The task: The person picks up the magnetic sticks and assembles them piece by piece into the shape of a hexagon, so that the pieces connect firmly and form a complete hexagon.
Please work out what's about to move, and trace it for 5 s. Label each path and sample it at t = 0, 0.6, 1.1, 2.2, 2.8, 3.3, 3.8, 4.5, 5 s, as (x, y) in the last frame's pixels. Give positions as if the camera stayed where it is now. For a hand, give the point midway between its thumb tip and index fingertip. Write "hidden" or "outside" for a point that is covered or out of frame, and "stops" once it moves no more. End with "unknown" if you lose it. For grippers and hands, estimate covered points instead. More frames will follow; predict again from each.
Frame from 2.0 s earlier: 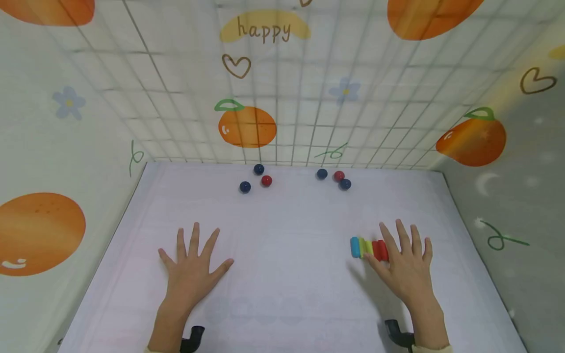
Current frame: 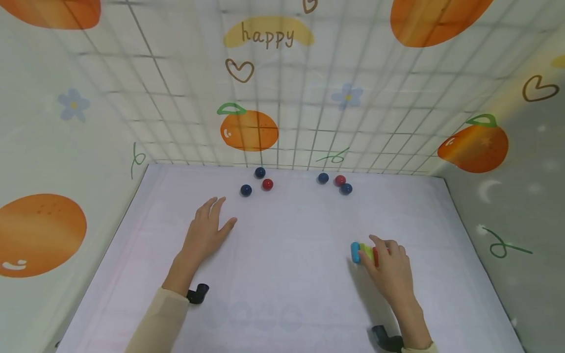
dark blue magnetic ball: (246, 190) (246, 190) (246, 190) (245, 191) (248, 205) (251, 224) (256, 234) stops
light blue magnetic stick: (355, 253) (355, 253) (356, 252) (351, 252) (341, 248) (323, 245) (302, 240) (278, 235) (275, 235)
left hand: (228, 209) (239, 190) (245, 188) (246, 191) (249, 205) (253, 222) (257, 234) stops
right hand: (363, 246) (358, 248) (357, 252) (352, 254) (340, 251) (321, 247) (300, 242) (277, 236) (274, 235)

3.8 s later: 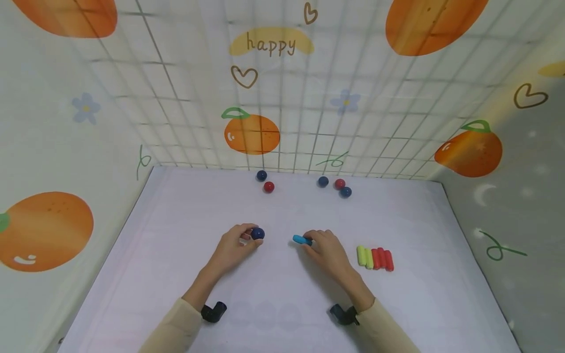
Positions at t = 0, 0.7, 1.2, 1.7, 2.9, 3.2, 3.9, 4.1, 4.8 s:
dark blue magnetic ball: (258, 233) (259, 236) (260, 236) (258, 242) (254, 250) stops
light blue magnetic stick: (302, 240) (279, 235) (276, 235) (273, 238) (264, 235) (263, 235) (258, 234) stops
right hand: (300, 242) (278, 236) (274, 235) (273, 238) (307, 205) (327, 194) (349, 189) (347, 191) (344, 192)

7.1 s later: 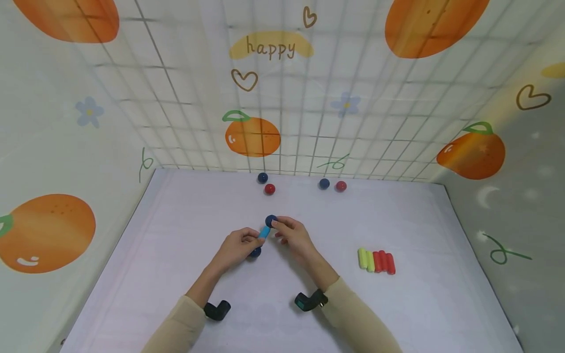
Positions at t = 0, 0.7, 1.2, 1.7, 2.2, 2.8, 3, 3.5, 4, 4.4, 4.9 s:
dark blue magnetic ball: (255, 252) (254, 256) (254, 260) (256, 263) (252, 265) stops
light blue magnetic stick: (263, 235) (261, 242) (260, 244) (260, 248) (256, 250) stops
dark blue magnetic ball: (271, 221) (268, 225) (265, 227) (263, 229) (260, 232) stops
red magnetic stick: (390, 263) (390, 263) (390, 263) (390, 263) (390, 263) (390, 263) (390, 263) (392, 262) (394, 261) (394, 252) (376, 244)
right hand: (271, 221) (269, 223) (292, 220) (325, 224) (365, 237) (400, 255) (396, 260) (391, 265) (394, 264) (394, 255) (376, 245)

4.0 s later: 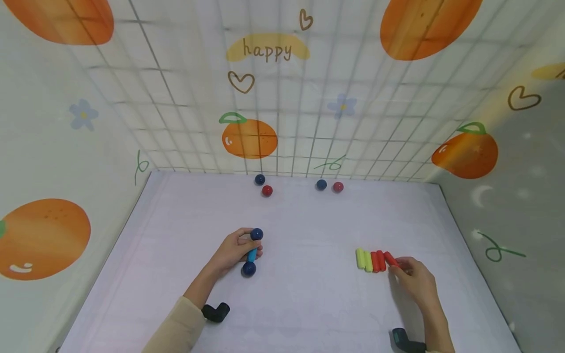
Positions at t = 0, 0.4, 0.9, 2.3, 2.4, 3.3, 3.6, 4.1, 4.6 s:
red magnetic stick: (392, 261) (392, 252) (374, 243) (297, 227) (293, 226) (272, 233) (271, 234) (267, 235) (265, 234)
right hand: (391, 264) (391, 255) (373, 245) (299, 227) (295, 227) (274, 230) (273, 231) (275, 230) (311, 201)

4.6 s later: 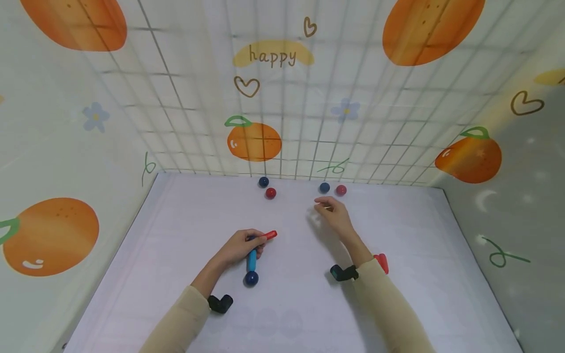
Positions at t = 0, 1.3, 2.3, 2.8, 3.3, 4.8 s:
dark blue magnetic ball: (251, 238) (249, 238) (249, 237) (249, 238) (249, 238) (248, 255)
red magnetic stick: (268, 235) (267, 235) (266, 235) (267, 235) (267, 235) (259, 247)
red magnetic ball: (341, 190) (341, 190) (330, 204) (313, 217) (292, 225) (272, 232)
right hand: (314, 204) (339, 189) (327, 202) (309, 217) (289, 226) (286, 232)

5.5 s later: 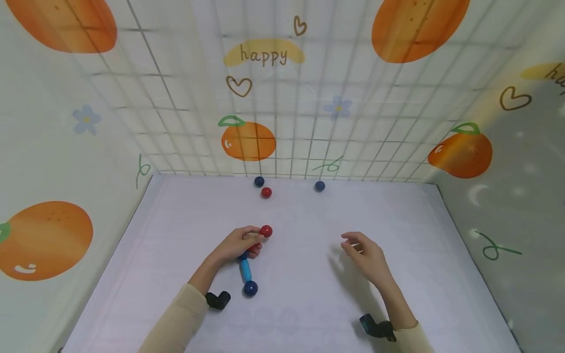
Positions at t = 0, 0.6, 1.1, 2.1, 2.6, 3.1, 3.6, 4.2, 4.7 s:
red magnetic stick: (379, 260) (379, 260) (379, 260) (385, 259) (381, 249) (349, 240) (325, 233) (295, 227) (282, 230)
right hand: (340, 240) (380, 255) (380, 260) (385, 263) (379, 252) (349, 242) (325, 236) (296, 229) (282, 231)

